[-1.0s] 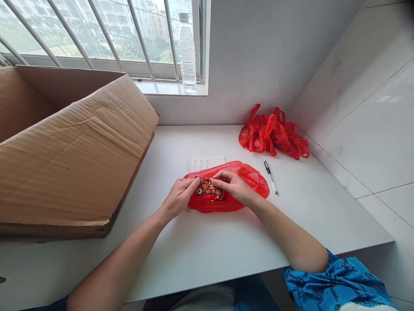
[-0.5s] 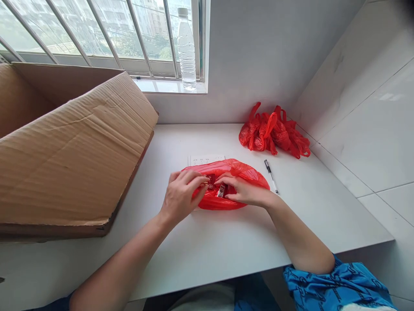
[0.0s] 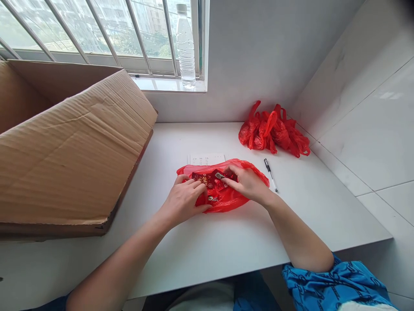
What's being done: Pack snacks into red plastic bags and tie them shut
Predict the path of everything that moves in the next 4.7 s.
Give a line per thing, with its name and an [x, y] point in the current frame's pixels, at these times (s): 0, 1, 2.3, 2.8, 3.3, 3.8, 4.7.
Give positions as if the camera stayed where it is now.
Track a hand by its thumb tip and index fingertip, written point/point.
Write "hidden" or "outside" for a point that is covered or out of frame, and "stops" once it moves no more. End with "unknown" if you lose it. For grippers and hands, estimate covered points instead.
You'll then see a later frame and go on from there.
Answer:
red snack packet with white label: [222, 177] [213, 179] [213, 193] stops
red and white patterned snack packet: hidden hidden hidden [224, 177] [212, 190] [205, 176] [209, 181]
left hand: [210, 203]/[203, 199] [206, 184]/[202, 182] [204, 186]/[196, 194] [203, 182]/[204, 181] [209, 188]/[208, 180] [203, 179]/[199, 174] [203, 180]/[202, 180]
right hand: [223, 179]/[226, 180] [222, 183]/[214, 179] [221, 186]/[216, 185] [228, 165]/[229, 170] [214, 179]/[211, 182] [215, 176]/[216, 183] [212, 183]/[216, 184]

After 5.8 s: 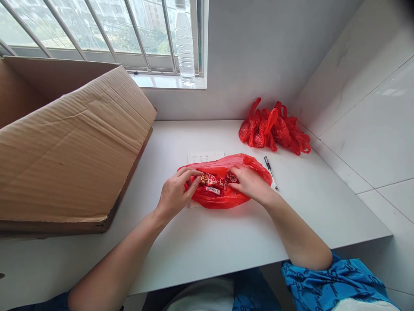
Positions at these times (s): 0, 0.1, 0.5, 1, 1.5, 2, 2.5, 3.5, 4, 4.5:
red plastic bag: [225, 182] [225, 182] [226, 184] [226, 184] [226, 184] [226, 184] [225, 182] [218, 178] [227, 175] [228, 178]
red and white patterned snack packet: [214, 181] [214, 181] [200, 182] hidden hidden hidden hidden hidden hidden hidden
dark red snack packet with picture: [232, 178] [232, 175] [216, 177] [205, 179] [211, 179] [209, 180] [202, 178] hidden hidden hidden
left hand: [199, 178]/[202, 177] [199, 179]/[202, 177] [205, 183]/[206, 180] [208, 189]/[205, 188] [201, 181]/[205, 178] [199, 182]/[203, 175] [179, 168]/[180, 160] [180, 188]/[180, 183] [185, 194]/[185, 189] [189, 187]/[189, 172]
right hand: [231, 182]/[229, 179] [233, 178]/[230, 178] [222, 172]/[221, 174] [214, 179]/[212, 177] [220, 171]/[213, 168] [216, 180]/[214, 168] [223, 175]/[217, 170] [245, 145]/[243, 139] [260, 128]/[265, 141] [263, 126]/[259, 123]

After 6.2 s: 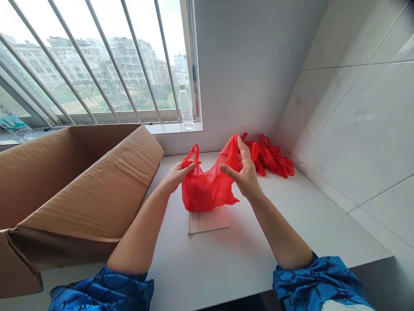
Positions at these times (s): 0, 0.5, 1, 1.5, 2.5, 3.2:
red plastic bag: [210, 185] [211, 196] [206, 203] [202, 199] [208, 199] [209, 200]
left hand: [200, 162]/[200, 164] [213, 179]/[212, 180] [206, 189]/[206, 183] [195, 172]/[202, 170] [212, 200]/[210, 181] [214, 207]/[212, 191]
right hand: [221, 165]/[236, 136] [204, 175]/[204, 159] [202, 185]/[200, 176] [204, 191]/[204, 190] [206, 209]/[206, 177] [210, 217]/[209, 189]

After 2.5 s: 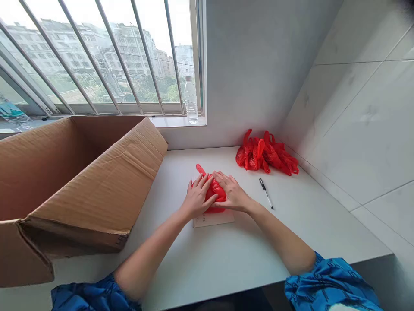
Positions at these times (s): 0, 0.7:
left hand: [217, 193]/[215, 175] [219, 200]/[217, 185]
right hand: [211, 202]/[211, 171] [214, 209]/[214, 183]

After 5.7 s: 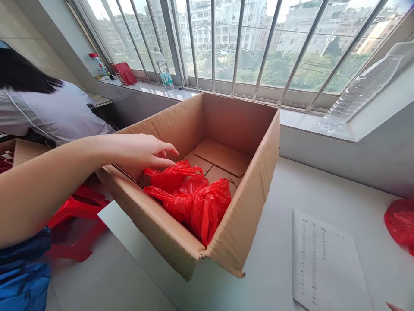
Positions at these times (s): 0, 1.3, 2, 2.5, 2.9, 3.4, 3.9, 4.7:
red plastic bag: [401, 224] outside outside [380, 236] [370, 250] [392, 256] [379, 265] [360, 254]
left hand: [175, 170]/[173, 160] outside [317, 250]/[311, 250] [354, 208]/[350, 200] [352, 215]/[329, 222] [369, 222]/[362, 221] [344, 228]/[337, 230] [338, 234]/[336, 214]

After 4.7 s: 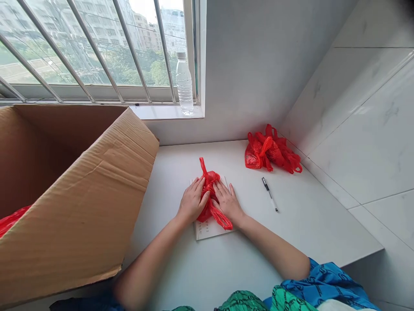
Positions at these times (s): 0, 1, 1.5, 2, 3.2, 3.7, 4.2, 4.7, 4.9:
red plastic bag: [210, 197] [212, 197] [212, 192] [215, 190] [219, 200] [222, 207] [226, 203] [234, 196] [228, 188]
left hand: [207, 191]/[206, 179] [210, 193]/[210, 190] [193, 181]/[195, 180] [193, 176]/[192, 177] [181, 215]/[181, 228] [177, 216]/[182, 225] [176, 221]/[179, 211] [205, 185]/[210, 174] [183, 154]/[192, 157]
right hand: [213, 199]/[211, 183] [217, 191]/[215, 180] [234, 185]/[229, 179] [241, 180]/[241, 185] [231, 214]/[229, 193] [237, 222]/[231, 191] [275, 191]/[277, 172] [281, 187]/[272, 179] [275, 143]/[262, 152]

